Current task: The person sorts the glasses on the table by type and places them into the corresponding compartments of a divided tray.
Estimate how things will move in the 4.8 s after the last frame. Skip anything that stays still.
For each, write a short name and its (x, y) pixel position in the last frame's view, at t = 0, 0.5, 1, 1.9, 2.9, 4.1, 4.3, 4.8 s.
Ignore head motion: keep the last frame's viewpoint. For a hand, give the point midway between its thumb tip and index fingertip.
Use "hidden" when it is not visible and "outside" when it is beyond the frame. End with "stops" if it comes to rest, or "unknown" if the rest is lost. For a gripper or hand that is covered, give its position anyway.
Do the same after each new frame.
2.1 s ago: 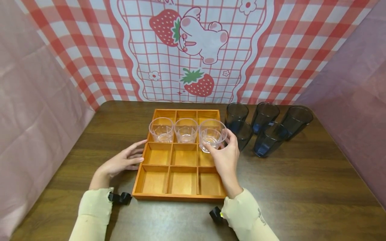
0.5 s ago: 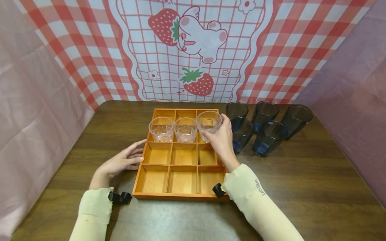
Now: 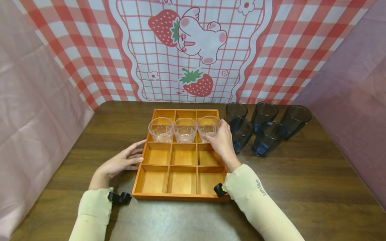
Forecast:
right hand: (218, 126) (219, 125) (220, 124) (214, 145) (277, 142) (288, 142) (286, 141) (282, 135)

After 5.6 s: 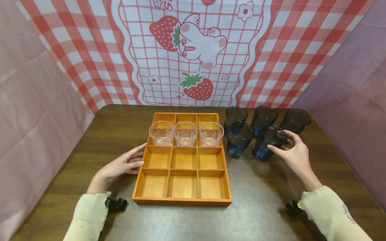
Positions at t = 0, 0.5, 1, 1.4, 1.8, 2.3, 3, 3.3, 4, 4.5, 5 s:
dark blue tall glass: (270, 143) (273, 148) (268, 151) (251, 150) (220, 148) (185, 145) (158, 143) (157, 145) (158, 150) stops
right hand: (281, 138) (283, 144) (278, 147) (263, 145) (231, 143) (194, 139) (166, 138) (165, 141) (167, 146) stops

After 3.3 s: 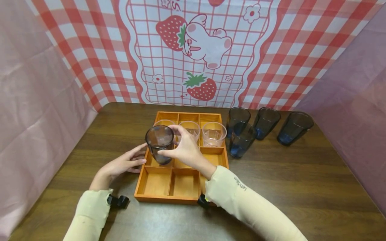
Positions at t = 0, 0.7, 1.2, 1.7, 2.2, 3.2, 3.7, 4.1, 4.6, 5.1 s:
right hand: (169, 139) (170, 144) (168, 145) (171, 145) (195, 139) (256, 131) (256, 134) (253, 135) (253, 135) (258, 135)

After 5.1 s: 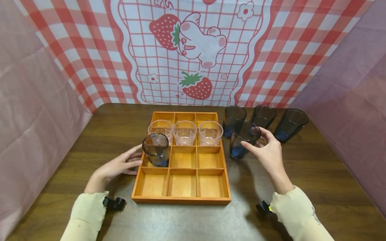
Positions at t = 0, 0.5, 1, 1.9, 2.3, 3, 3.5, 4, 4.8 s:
dark blue tall glass: (244, 140) (240, 141) (233, 141) (204, 143) (193, 144) (188, 148) (186, 151) stops
right hand: (254, 133) (251, 135) (243, 135) (213, 138) (202, 139) (197, 143) (195, 147) (202, 142) (239, 122)

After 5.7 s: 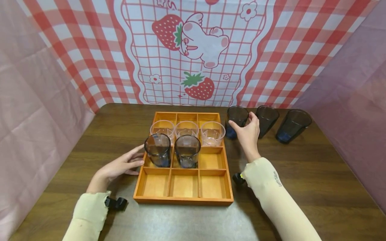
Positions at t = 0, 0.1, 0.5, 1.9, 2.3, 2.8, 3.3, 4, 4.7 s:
dark blue tall glass: (236, 122) (236, 122) (236, 122) (245, 137) (232, 140) (222, 144) (220, 147) (216, 150) (216, 150)
right hand: (245, 116) (245, 117) (244, 118) (256, 132) (242, 135) (232, 140) (230, 145) (225, 149) (242, 139)

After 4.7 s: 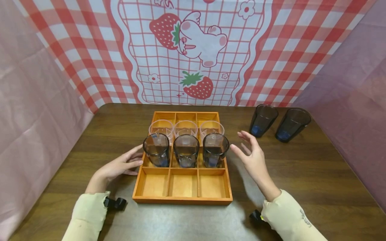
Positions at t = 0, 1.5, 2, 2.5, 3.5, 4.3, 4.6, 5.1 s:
dark blue tall glass: (263, 120) hidden (263, 120) (264, 123) (266, 149) (235, 160) (220, 162) (186, 165)

